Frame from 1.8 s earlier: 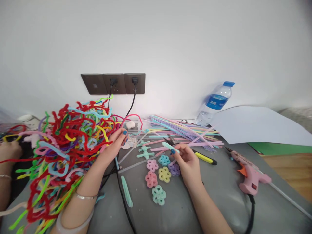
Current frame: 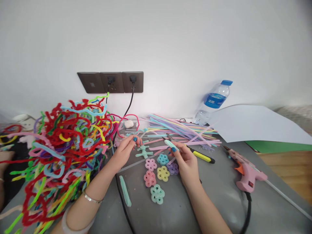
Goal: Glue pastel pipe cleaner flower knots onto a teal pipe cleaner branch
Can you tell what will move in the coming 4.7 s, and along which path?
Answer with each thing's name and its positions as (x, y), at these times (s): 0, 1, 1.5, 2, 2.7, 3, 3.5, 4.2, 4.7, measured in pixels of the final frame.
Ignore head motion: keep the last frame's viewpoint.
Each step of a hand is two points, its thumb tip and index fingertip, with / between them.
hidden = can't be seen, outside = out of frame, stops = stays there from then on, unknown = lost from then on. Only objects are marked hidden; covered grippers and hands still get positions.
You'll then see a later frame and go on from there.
folded teal pipe cleaner leaf: (171, 145) (156, 149) (150, 152) (152, 151) (155, 151) (158, 150) (158, 154) (158, 153) (160, 156)
left hand: (137, 139)/(138, 146) (140, 144)/(147, 140) (136, 144)/(144, 141) (135, 144)/(143, 141) (140, 146)/(146, 141) (143, 146)/(149, 145) (141, 145)/(148, 145) (143, 147)/(150, 146) (142, 147)/(150, 145)
right hand: (173, 147)/(170, 144) (142, 149)/(142, 147) (139, 146)/(139, 152) (143, 147)/(139, 147) (145, 152)/(145, 154) (148, 150)/(148, 152) (147, 151)/(141, 151) (147, 153)/(148, 155) (149, 150)/(143, 151)

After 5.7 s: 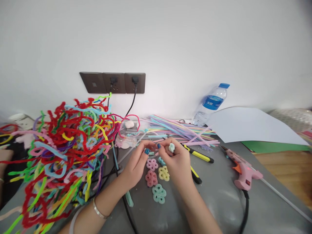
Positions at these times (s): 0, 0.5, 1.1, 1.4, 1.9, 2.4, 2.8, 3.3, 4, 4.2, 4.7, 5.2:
teal pipe cleaner branch: (151, 153) (151, 153) (151, 153) (151, 153) (151, 153) (151, 153) (151, 153) (151, 153) (151, 153) (151, 153) (141, 151) (148, 144)
folded teal pipe cleaner leaf: (172, 148) (170, 152) (168, 158) (177, 157) (185, 156) (174, 170) (180, 184) (187, 178) (197, 175) (195, 173) (185, 168) (179, 158)
left hand: (149, 149)/(155, 147) (152, 153)/(154, 149) (151, 148)/(148, 154) (122, 132)/(123, 145) (136, 140)/(139, 134) (154, 152)/(155, 163) (160, 161)/(163, 171) (156, 153)/(155, 167) (137, 150)/(139, 150) (133, 148)/(136, 149) (134, 149)/(136, 151) (135, 145)/(137, 147)
right hand: (158, 146)/(159, 150) (154, 148)/(151, 152) (153, 152)/(159, 163) (164, 150)/(159, 159) (172, 148)/(167, 155) (157, 161)/(152, 155) (159, 167)/(156, 166) (165, 166)/(171, 173) (180, 162)/(177, 173) (179, 160)/(176, 171) (171, 158)/(168, 165) (166, 154)/(160, 155)

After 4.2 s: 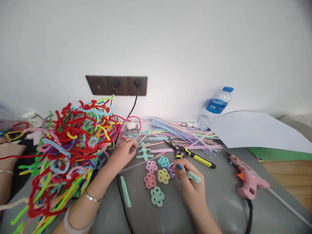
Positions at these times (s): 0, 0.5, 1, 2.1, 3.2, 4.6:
teal pipe cleaner branch: (144, 153) (138, 152) (143, 145) (155, 141) (154, 143) (156, 145)
folded teal pipe cleaner leaf: (193, 177) (183, 171) (178, 161) (174, 158) (164, 157) (170, 172)
left hand: (133, 149)/(137, 150) (134, 150)/(136, 152) (134, 146)/(136, 148) (141, 148)/(144, 149) (141, 149)/(144, 153) (144, 150)/(147, 154)
right hand: (178, 163)/(175, 174) (170, 160)/(166, 167) (165, 156)/(159, 157) (176, 152)/(170, 159) (166, 158)/(168, 161) (164, 163)/(165, 154)

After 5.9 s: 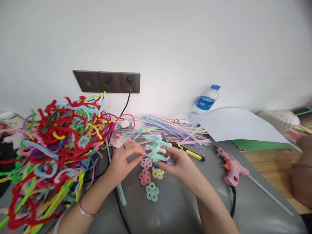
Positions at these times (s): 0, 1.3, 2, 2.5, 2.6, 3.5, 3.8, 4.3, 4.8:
teal pipe cleaner branch: (156, 148) (161, 160) (169, 171) stops
folded teal pipe cleaner leaf: (160, 165) (170, 179) (174, 188) (175, 189) (175, 190) (173, 189) (172, 189) (175, 191) (172, 191)
left hand: (145, 153)/(146, 156) (153, 164)/(153, 170) (162, 177)/(162, 182) (164, 178)/(164, 185) (164, 178)/(165, 184) (165, 177)/(166, 183) (164, 178)/(165, 183) (163, 177)/(164, 182) (159, 175)/(163, 179)
right hand: (154, 162)/(153, 156) (168, 174)/(168, 169) (182, 188)/(183, 182) (183, 192)/(182, 190) (183, 193)/(181, 191) (183, 191)/(175, 192) (182, 191)/(174, 192) (182, 193)/(176, 190) (239, 188)/(230, 179)

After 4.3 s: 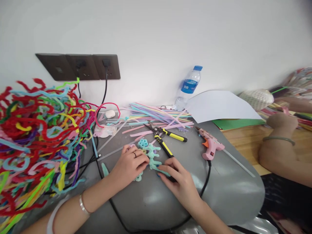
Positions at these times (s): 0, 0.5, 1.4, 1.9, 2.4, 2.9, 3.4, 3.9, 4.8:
pink hot glue gun: (212, 142) (211, 142) (231, 147) (233, 151) (188, 181) (182, 182) (181, 184) (183, 184) (178, 187)
right hand: (162, 171)/(157, 170) (212, 161)/(206, 155) (232, 161)/(231, 160) (229, 175)/(216, 169) (193, 190)/(194, 215) (186, 195)/(194, 221) (185, 198)/(195, 223) (187, 200)/(197, 221) (182, 201)/(191, 220)

